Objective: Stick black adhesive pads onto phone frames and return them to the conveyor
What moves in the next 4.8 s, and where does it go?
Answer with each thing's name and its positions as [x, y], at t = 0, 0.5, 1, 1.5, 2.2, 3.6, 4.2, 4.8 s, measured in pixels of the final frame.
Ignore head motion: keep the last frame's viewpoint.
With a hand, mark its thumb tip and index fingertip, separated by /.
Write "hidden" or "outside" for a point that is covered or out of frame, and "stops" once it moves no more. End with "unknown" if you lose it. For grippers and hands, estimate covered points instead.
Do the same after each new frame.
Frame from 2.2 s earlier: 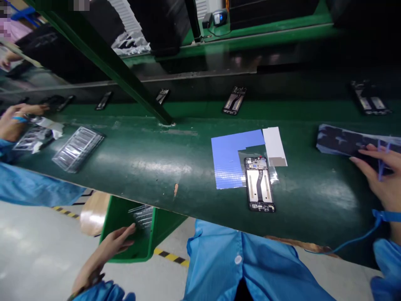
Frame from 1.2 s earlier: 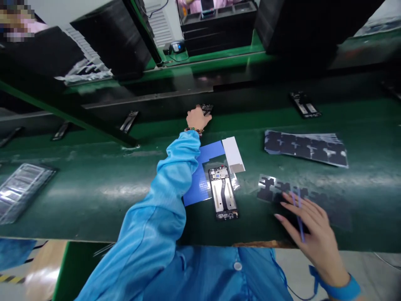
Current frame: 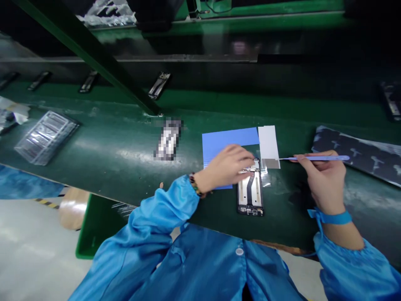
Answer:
purple tweezers: [315, 158] [311, 158] [312, 205] [280, 222] [337, 211] [292, 188] [284, 184] [284, 184]
left hand: [252, 170]/[251, 161] [277, 187]/[269, 170] [257, 192]/[258, 176] [237, 215]/[236, 216] [263, 219]/[263, 211] [243, 170]/[251, 159] [243, 170]/[251, 159] [243, 170]/[252, 164]
right hand: [294, 155]/[308, 156] [290, 155]/[303, 157] [291, 196]/[309, 205] [261, 214]/[275, 225] [315, 201]/[328, 207] [276, 177]/[292, 190] [268, 175]/[283, 186] [270, 174]/[284, 185]

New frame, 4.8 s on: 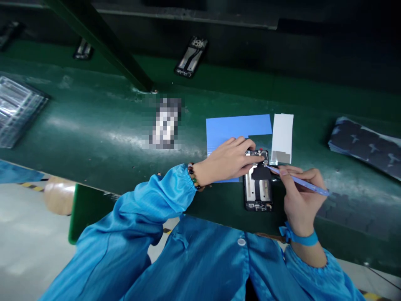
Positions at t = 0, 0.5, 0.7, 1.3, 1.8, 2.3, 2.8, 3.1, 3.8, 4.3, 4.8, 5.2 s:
purple tweezers: [299, 181] [342, 188] [346, 190] [340, 189] [345, 186] [309, 133] [281, 132] [296, 139] [306, 168] [296, 167] [333, 160] [333, 160]
black and silver phone frame: [258, 181] [255, 210] [274, 220] [293, 68] stops
black and silver phone frame: [191, 56] [191, 56] [191, 56] [208, 49] [220, 68] [259, 183] [265, 186] stops
black adhesive pad: [260, 170] [253, 198] [262, 194] hidden hidden hidden hidden hidden hidden hidden hidden hidden
left hand: [251, 162]/[261, 157] [247, 239]/[257, 235] [253, 233]/[268, 245] [231, 65]/[227, 52] [225, 50]/[225, 74] [263, 163]/[262, 147] [263, 170]/[257, 160] [261, 169]/[258, 159] [257, 170]/[260, 160] [257, 169]/[260, 165] [256, 168]/[258, 167] [257, 170]/[254, 169]
right hand: [283, 169]/[297, 181] [327, 175]/[337, 187] [331, 176]/[340, 188] [330, 178]/[335, 188] [337, 178]/[337, 184] [293, 127]/[299, 132] [269, 129]/[280, 132] [281, 134]/[294, 140] [290, 162]/[305, 168] [279, 163]/[290, 167] [317, 154]/[331, 162] [316, 153]/[330, 161]

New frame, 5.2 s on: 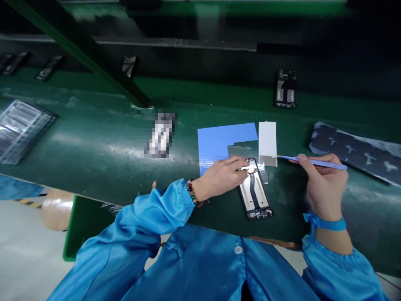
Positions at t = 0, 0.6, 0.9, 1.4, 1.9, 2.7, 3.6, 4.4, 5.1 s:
purple tweezers: [313, 161] [309, 162] [307, 161] [307, 178] [289, 219] [330, 213] [371, 206] [320, 187] [289, 179]
black adhesive pad: hidden hidden hidden hidden hidden hidden [321, 191] [276, 181] [255, 176]
left hand: [246, 174]/[244, 173] [265, 179]/[264, 167] [267, 182]/[266, 167] [256, 186]/[258, 177] [247, 219]/[244, 217] [251, 221]/[248, 219] [287, 229]/[285, 205] [252, 215]/[247, 210] [246, 173]/[251, 160]
right hand: [297, 156]/[311, 163] [293, 156]/[308, 162] [291, 156]/[304, 161] [292, 175]/[308, 182] [273, 212]/[285, 220] [308, 204]/[323, 213] [348, 197]/[371, 208] [304, 180]/[322, 189] [275, 172]/[290, 182]

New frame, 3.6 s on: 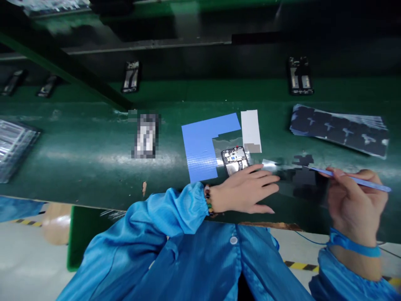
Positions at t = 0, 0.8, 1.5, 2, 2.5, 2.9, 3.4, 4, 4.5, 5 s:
purple tweezers: [350, 178] [299, 167] [271, 163] [272, 162] [273, 161] [271, 161] [289, 157] [297, 155] [297, 157] [292, 158]
black and silver phone frame: [237, 165] [237, 165] [237, 165] [237, 165] [237, 165] [237, 165] [237, 165] [246, 204] [225, 80] [228, 77]
black and silver phone frame: [131, 77] [131, 77] [131, 77] [131, 77] [131, 77] [131, 77] [131, 77] [131, 77] [131, 77] [163, 54]
black adhesive pad: [305, 171] [261, 166] [240, 165] [240, 165] [241, 165] [240, 165] [240, 166] [239, 186] hidden hidden
left hand: [274, 211]/[272, 189] [239, 202]/[236, 198] [232, 164]/[236, 151] [232, 163]/[236, 151] [232, 163]/[237, 150] [232, 163]/[237, 151] [233, 165]/[245, 156] [232, 214]/[251, 220] [212, 87]/[215, 83] [168, 51]/[179, 77]
right hand: [328, 173]/[351, 180] [284, 162]/[302, 168] [257, 158]/[272, 165] [258, 157]/[273, 164] [258, 157]/[273, 163] [257, 157]/[272, 163] [275, 151]/[290, 159] [286, 148]/[299, 156] [288, 149]/[298, 158] [281, 152]/[289, 157]

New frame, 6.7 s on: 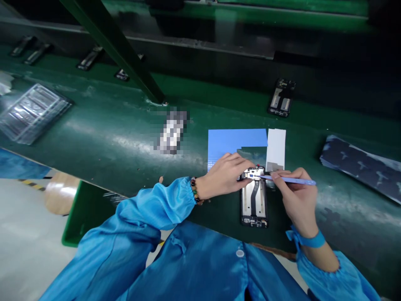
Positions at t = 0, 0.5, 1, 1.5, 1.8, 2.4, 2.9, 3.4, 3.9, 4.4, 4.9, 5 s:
purple tweezers: [286, 179] [316, 177] [316, 171] [325, 176] [293, 233] [281, 231] [281, 231] [294, 233] [396, 260] [372, 231] [295, 195] [293, 194]
black adhesive pad: hidden hidden hidden hidden hidden hidden hidden hidden [327, 219] [316, 206] [258, 185] [257, 185]
left hand: [250, 178]/[254, 168] [249, 180]/[248, 180] [273, 185]/[271, 173] [271, 184]/[270, 176] [245, 228]/[242, 222] [243, 227]/[244, 226] [242, 227]/[243, 225] [243, 227]/[242, 225] [305, 256]/[321, 229] [279, 202]/[286, 189] [249, 178]/[256, 166] [249, 178]/[257, 164]
right hand: [272, 174]/[286, 182] [296, 169]/[311, 177] [299, 165]/[310, 172] [309, 170]/[323, 181] [276, 224]/[290, 237] [268, 224]/[280, 235] [269, 223]/[280, 235] [284, 225]/[297, 234] [368, 241]/[394, 259] [350, 219]/[373, 234] [281, 185]/[294, 197] [280, 184]/[293, 197]

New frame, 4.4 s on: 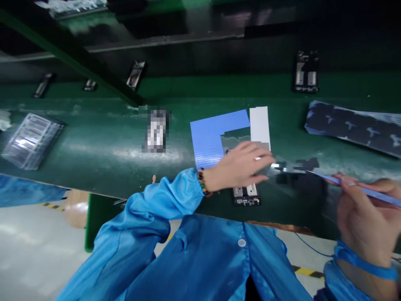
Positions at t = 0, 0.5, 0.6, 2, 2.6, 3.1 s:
purple tweezers: [360, 189] [278, 169] [276, 168] [300, 167] [313, 165] [309, 168]
black and silver phone frame: [245, 184] [245, 184] [245, 184] [241, 178] [238, 106] [221, 74]
black adhesive pad: [306, 176] [244, 167] [243, 166] [244, 166] hidden hidden
left hand: [266, 179]/[273, 165] [235, 162]/[241, 149] [235, 162]/[241, 147] [243, 199]/[252, 177] [222, 116]/[240, 113] [180, 113]/[171, 98]
right hand: [337, 181]/[363, 192] [264, 161]/[280, 171] [262, 161]/[278, 171] [286, 160]/[304, 168] [296, 158]/[313, 165] [294, 161]/[309, 168]

